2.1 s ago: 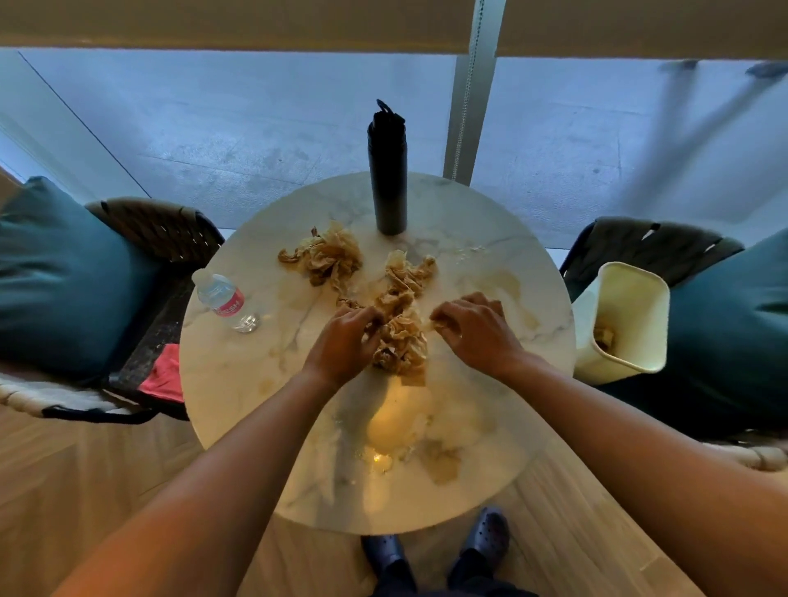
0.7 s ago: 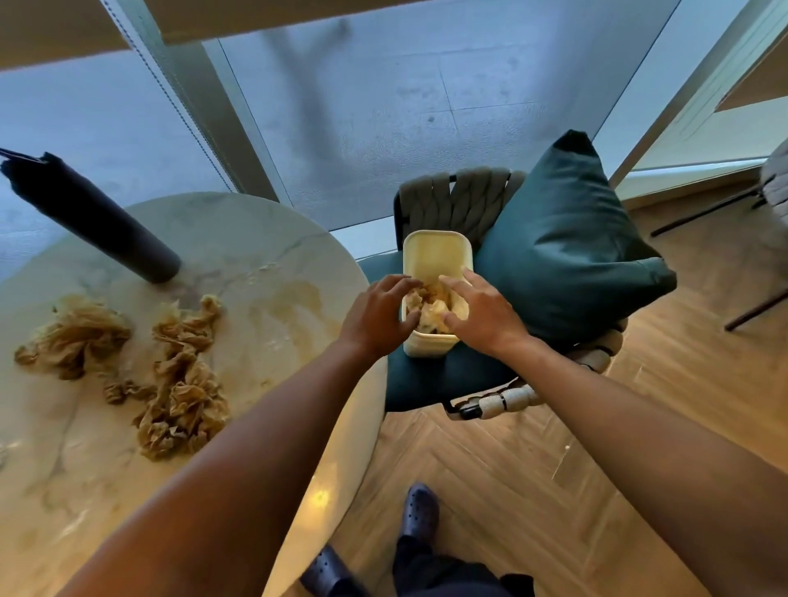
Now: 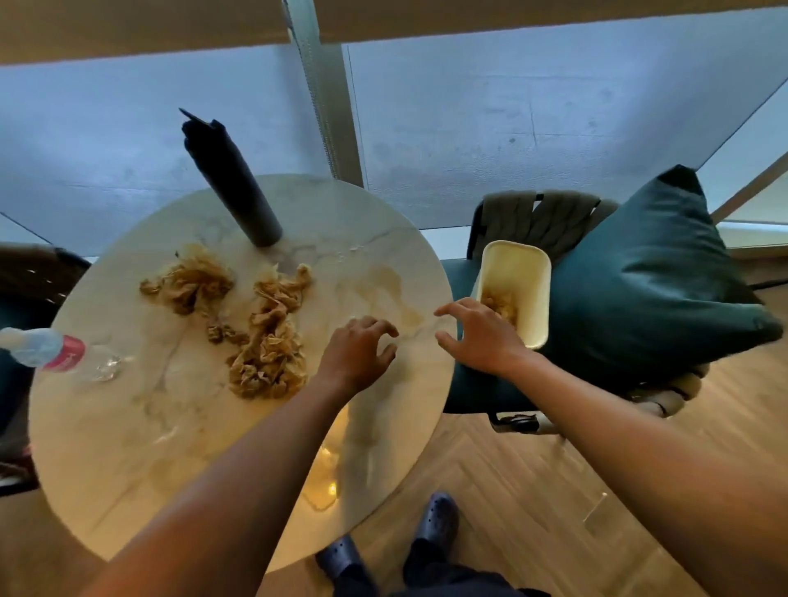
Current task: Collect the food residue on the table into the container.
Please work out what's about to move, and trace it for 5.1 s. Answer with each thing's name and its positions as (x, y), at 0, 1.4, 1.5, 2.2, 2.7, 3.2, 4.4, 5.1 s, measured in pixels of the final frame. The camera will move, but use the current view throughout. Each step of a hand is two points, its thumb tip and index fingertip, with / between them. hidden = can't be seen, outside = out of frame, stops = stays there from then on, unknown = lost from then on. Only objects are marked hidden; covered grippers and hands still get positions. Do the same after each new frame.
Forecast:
twisted brown scrap: hidden (219, 332) (200, 334) (184, 377) (172, 373) (204, 376) (391, 347) hidden
crumpled brown scrap: hidden (245, 381) (245, 381) (243, 391) (255, 387) (281, 386) (455, 346) hidden
left hand: (396, 345)/(395, 334) (214, 339)/(214, 324) (203, 339)/(199, 330) (178, 392)/(176, 382) (168, 387)/(165, 363) (196, 386)/(193, 366) (379, 340)/(381, 334) (503, 295)/(508, 268)
right hand: (435, 332)/(435, 313) (286, 365)/(284, 348) (277, 368)/(276, 351) (256, 407)/(256, 387) (277, 389)/(257, 365) (301, 382)/(279, 384) (455, 350)/(454, 343) (533, 306)/(545, 278)

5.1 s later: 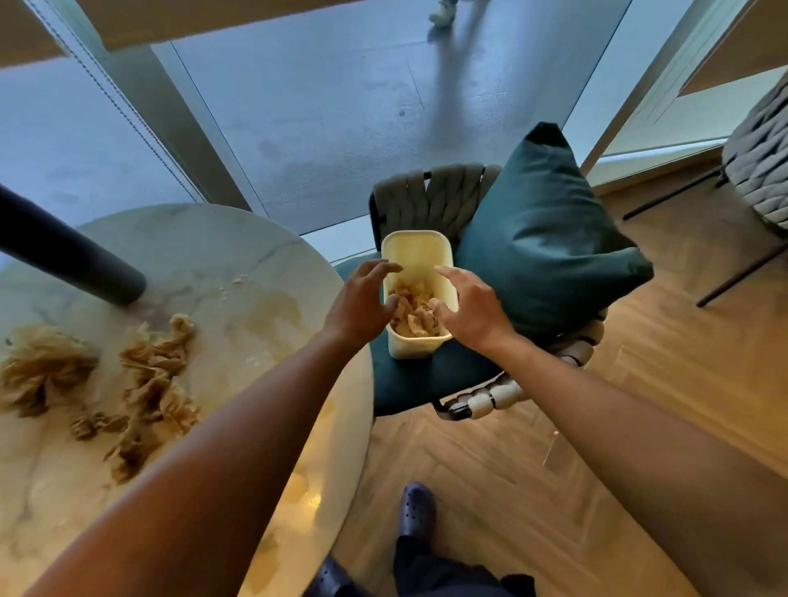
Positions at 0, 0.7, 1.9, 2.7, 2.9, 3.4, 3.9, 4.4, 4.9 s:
small brown scrap: hidden hidden (159, 500) (194, 439) (239, 418) (345, 348) hidden hidden hidden
small brown scrap: hidden hidden (231, 469) (274, 413) (322, 395) (423, 338) hidden hidden hidden
left hand: (400, 299)/(399, 268) (294, 361)/(297, 348) (160, 512)/(155, 490) (195, 451)/(205, 428) (247, 432)/(250, 409) (355, 353)/(359, 337) (394, 319)/(388, 280) (305, 355)/(305, 341) (162, 450)/(161, 422)
right hand: (432, 302)/(439, 269) (354, 348)/(355, 326) (231, 478)/(228, 470) (271, 420)/(269, 420) (317, 409)/(315, 393) (418, 347)/(417, 335) (422, 317)/(425, 280) (370, 341)/(369, 318) (263, 406)/(257, 378)

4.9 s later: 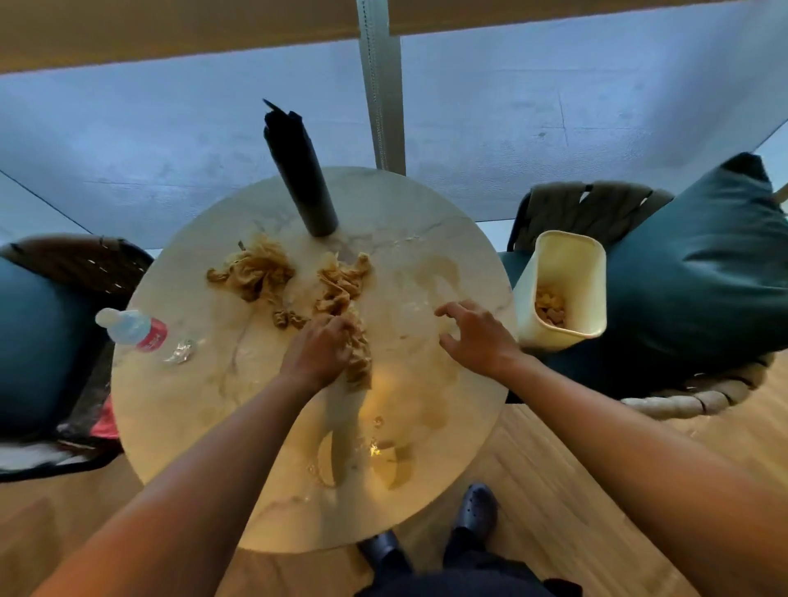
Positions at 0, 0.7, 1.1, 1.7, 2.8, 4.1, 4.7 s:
crumpled dark brown scrap: (309, 346) (310, 342) (310, 355) (307, 353) (462, 307) (560, 290) hidden
long tan scrap: (357, 354) (354, 349) (352, 348) (364, 335) (522, 330) (585, 300) hidden
left hand: (351, 347)/(351, 327) (306, 365)/(307, 352) (305, 370)/(303, 343) (304, 368)/(295, 355) (448, 331)/(462, 305) (557, 290)/(559, 282) (424, 320)/(426, 308)
right hand: (441, 335)/(437, 313) (358, 359)/(355, 339) (353, 362)/(351, 356) (366, 356)/(370, 350) (528, 332)/(523, 326) (593, 301)/(590, 281) (472, 320)/(473, 297)

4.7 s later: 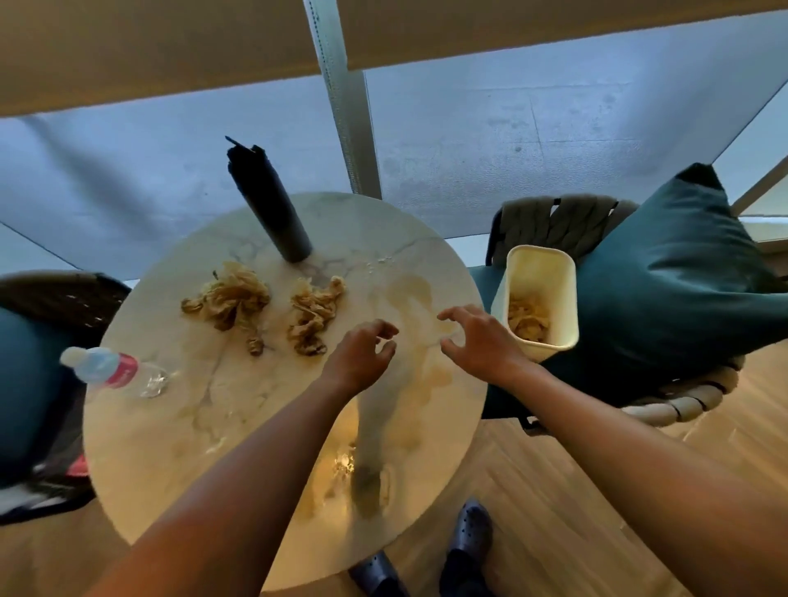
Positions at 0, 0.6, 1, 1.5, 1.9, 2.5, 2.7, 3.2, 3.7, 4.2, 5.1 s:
small dark brown wad: (255, 346) (255, 346) (257, 352) (261, 360) (256, 368) (323, 348) (366, 345) (492, 317) hidden hidden hidden
small brown wad: (308, 345) (308, 345) (308, 345) (309, 355) (314, 356) (374, 350) (415, 350) (543, 324) hidden hidden hidden
crumpled brown scrap: hidden hidden hidden (302, 333) (302, 333) (302, 333) (302, 333) (302, 333) (302, 333) (302, 333) (306, 355)
left hand: (393, 342)/(396, 330) (284, 371)/(285, 358) (266, 371)/(256, 334) (262, 368)/(253, 353) (261, 375)/(246, 368) (328, 362)/(324, 345) (370, 358)/(367, 342) (503, 326)/(496, 311) (527, 309)/(522, 285) (426, 319)/(424, 311) (306, 359)/(300, 343)
right hand: (439, 339)/(440, 316) (352, 359)/(349, 336) (324, 360)/(319, 340) (311, 369)/(306, 348) (316, 365)/(320, 360) (374, 355)/(367, 352) (414, 354)/(407, 351) (548, 325)/(542, 321) (552, 308)/(551, 285) (483, 313)/(481, 297) (353, 337)/(348, 322)

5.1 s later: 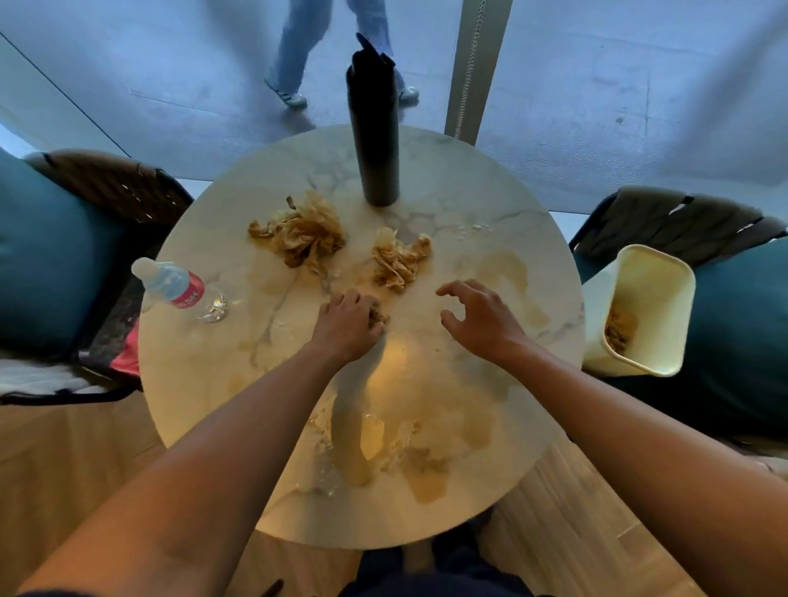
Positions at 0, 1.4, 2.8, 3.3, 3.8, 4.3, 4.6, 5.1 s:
crumpled brown scrap: (376, 315) (335, 312) (593, 328) hidden hidden hidden hidden hidden
crumpled tan scrap: (393, 262) (395, 312) (685, 346) (688, 317) hidden hidden hidden hidden
left hand: (381, 322)/(374, 301) (344, 320)/(329, 314) (619, 342)/(609, 326) (677, 329)/(678, 289) (570, 307)/(563, 290) (440, 303)/(436, 288) (378, 303)/(374, 289) (328, 301)/(322, 281)
right hand: (443, 314)/(439, 294) (409, 332)/(409, 326) (684, 354)/(697, 340) (715, 297)/(727, 276) (638, 296)/(638, 279) (509, 284)/(509, 267) (444, 285)/(445, 265) (399, 290)/(405, 260)

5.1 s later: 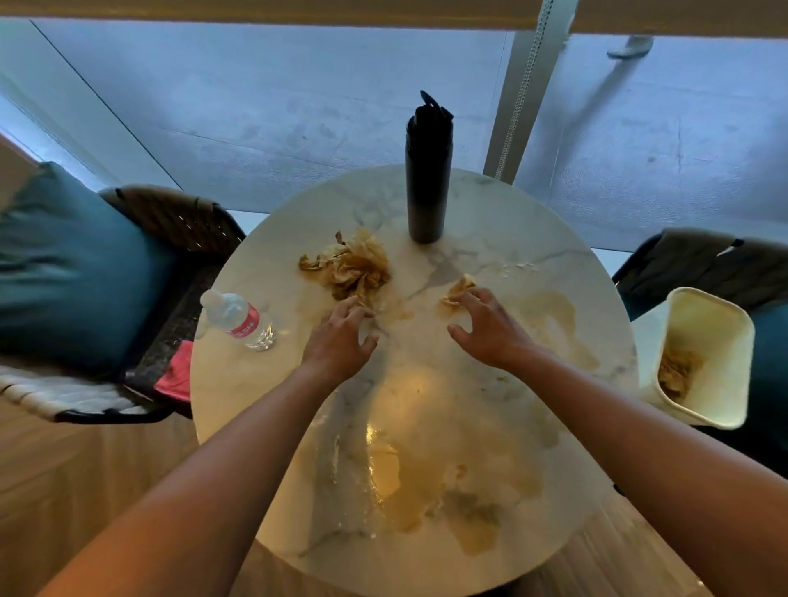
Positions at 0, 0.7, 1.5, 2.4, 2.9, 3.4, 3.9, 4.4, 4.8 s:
small tan scrap: (458, 292) (446, 317) (479, 342) (605, 402) (778, 376) (757, 381) hidden hidden hidden
small orange-brown scrap: hidden (373, 319) (413, 347) (539, 389) (720, 381) (728, 375) hidden hidden hidden
left hand: (377, 336)/(371, 316) (378, 327)/(359, 327) (403, 342)/(405, 336) (529, 376)/(534, 369) (711, 364)/(722, 363) (738, 376)/(736, 359) (649, 354)/(644, 342) (480, 355)/(477, 340) (369, 353)/(368, 339)
right hand: (448, 328)/(453, 299) (444, 315)/(452, 306) (492, 349)/(486, 339) (612, 414)/(613, 404) (787, 388)/(787, 380) (769, 386)/(772, 352) (708, 372)/(704, 346) (557, 364)/(556, 340) (450, 350)/(451, 327)

